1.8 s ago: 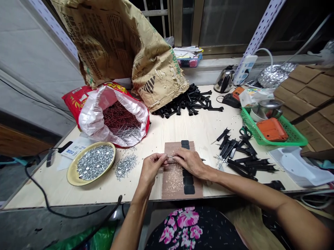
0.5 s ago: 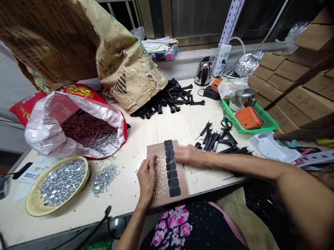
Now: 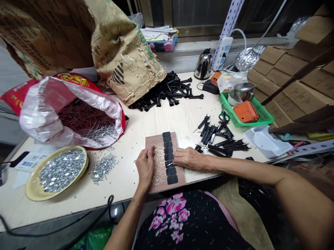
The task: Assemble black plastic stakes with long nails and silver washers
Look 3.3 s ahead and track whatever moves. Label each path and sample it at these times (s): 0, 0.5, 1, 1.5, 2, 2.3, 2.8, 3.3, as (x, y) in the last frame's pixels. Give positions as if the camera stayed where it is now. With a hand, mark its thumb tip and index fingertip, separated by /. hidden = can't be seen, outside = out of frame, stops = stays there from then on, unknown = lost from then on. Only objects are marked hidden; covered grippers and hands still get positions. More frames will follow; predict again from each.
black plastic stake with nail: (185, 160) (213, 151) (240, 162) (240, 162) (240, 162) (240, 162) (240, 162) (234, 156)
bunch of assembled black stakes: (208, 132) (208, 132) (212, 125) (209, 118) (247, 148) (294, 184) hidden hidden
bunch of assembled black stakes: (228, 148) (228, 148) (233, 145) (225, 133) (296, 126) outside hidden hidden
left hand: (153, 149)/(155, 147) (167, 151)/(166, 146) (215, 134)/(204, 120) (204, 127)/(203, 124) unknown
right hand: (176, 162)/(180, 163) (198, 152)/(198, 148) (218, 153)/(218, 144) (221, 144)/(218, 140) (304, 137)/(304, 129) outside outside (245, 159)/(235, 149)

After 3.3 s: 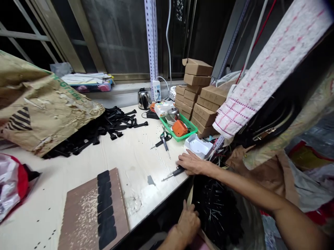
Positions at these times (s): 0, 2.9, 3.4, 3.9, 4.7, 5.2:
pile of black plastic stake bodies: (107, 126) (107, 126) (111, 133) (110, 140) (93, 144) (101, 144)
left hand: (198, 226)/(198, 226) (85, 196)/(92, 185) unknown
right hand: (186, 171)/(178, 165) (115, 146)/(115, 140) (97, 122)/(100, 117) (98, 132)/(106, 129) (83, 155)/(90, 148) (94, 145)/(98, 144)

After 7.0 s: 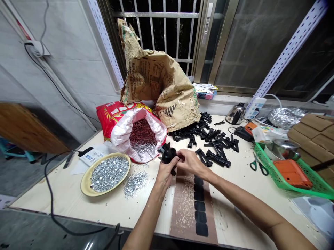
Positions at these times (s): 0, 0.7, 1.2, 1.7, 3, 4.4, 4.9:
pile of black plastic stake bodies: (211, 140) (209, 137) (199, 136) stops
bunch of black plastic stakes: (168, 155) (157, 159) (143, 170) (137, 167) (141, 172) (144, 171) (136, 170)
left hand: (177, 156)/(173, 149) (167, 157)/(165, 156) (154, 166)/(154, 172) (148, 163)/(148, 166) (152, 171)/(148, 172) (151, 171)/(149, 167) (147, 168)/(146, 170)
right hand: (175, 162)/(175, 158) (200, 146)/(196, 142) (164, 144)/(161, 143) (137, 148)/(138, 147) (146, 147)/(146, 150) (147, 146)/(150, 146) (152, 144)/(152, 144)

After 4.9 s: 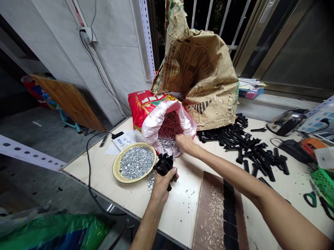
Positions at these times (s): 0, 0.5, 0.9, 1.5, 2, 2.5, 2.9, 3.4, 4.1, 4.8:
bunch of black plastic stakes: (164, 165) (166, 164) (163, 166) (167, 164) (170, 163) (161, 165) (172, 163) (178, 165) (190, 149) (195, 144)
left hand: (176, 167)/(173, 167) (177, 168)/(173, 170) (175, 168)/(172, 169) (176, 168)/(172, 168) (178, 169)/(173, 169) (174, 168)/(170, 171) (177, 169)/(175, 167) (178, 168)/(177, 161) (195, 156)/(191, 151) (196, 141)/(194, 143)
right hand: (180, 140)/(179, 139) (179, 152)/(179, 152) (174, 150)/(175, 152) (177, 157)/(174, 159) (173, 151)/(170, 147) (178, 157)/(176, 160) (177, 144)/(171, 141) (179, 163)/(170, 162) (198, 145)/(190, 141) (199, 148)/(207, 131)

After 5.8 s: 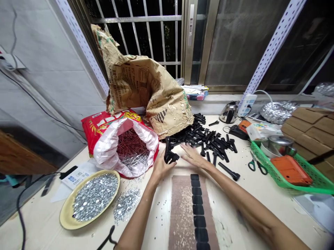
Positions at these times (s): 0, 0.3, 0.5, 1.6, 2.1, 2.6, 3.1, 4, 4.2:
pile of black plastic stake bodies: (206, 140) (210, 137) (213, 138) (209, 139) stops
bunch of black plastic stakes: (170, 154) (191, 154) (194, 156) (192, 158) stops
black plastic stake with nail: hidden hidden hidden (199, 210) (189, 192) (176, 194) (183, 188) (198, 188) (202, 193)
left hand: (176, 162)/(173, 148) (192, 162)/(189, 148) (192, 159)/(192, 148) (165, 213)/(171, 201) (144, 201)/(144, 201) (149, 193)/(151, 191) (158, 190)/(159, 188) (171, 187)/(172, 185) (178, 189)/(179, 190)
right hand: (182, 160)/(179, 148) (205, 154)/(202, 146) (210, 150)/(207, 145) (182, 190)/(182, 192) (181, 185)/(182, 191) (165, 193)/(159, 190) (169, 189)/(164, 187) (181, 187)/(179, 188) (186, 189)/(185, 191)

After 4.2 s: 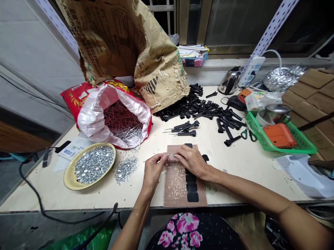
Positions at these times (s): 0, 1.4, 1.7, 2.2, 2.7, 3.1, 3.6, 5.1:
black plastic stake with nail: (191, 158) (213, 170) (213, 178) (228, 158) stops
black plastic stake with nail: hidden hidden hidden hidden hidden (178, 144) (184, 151) (195, 153)
left hand: (169, 156)/(170, 157) (178, 155)/(171, 147) (177, 156)/(170, 148) (172, 158)/(170, 151) (136, 163)/(138, 162) (140, 158)/(141, 159) (158, 152)/(158, 151) (169, 151)/(169, 150)
right hand: (177, 156)/(176, 157) (202, 179)/(202, 180) (201, 179)/(202, 182) (190, 135)/(187, 134) (181, 129)/(177, 127) (168, 146)/(163, 144) (169, 152)/(165, 151) (179, 152)/(178, 152)

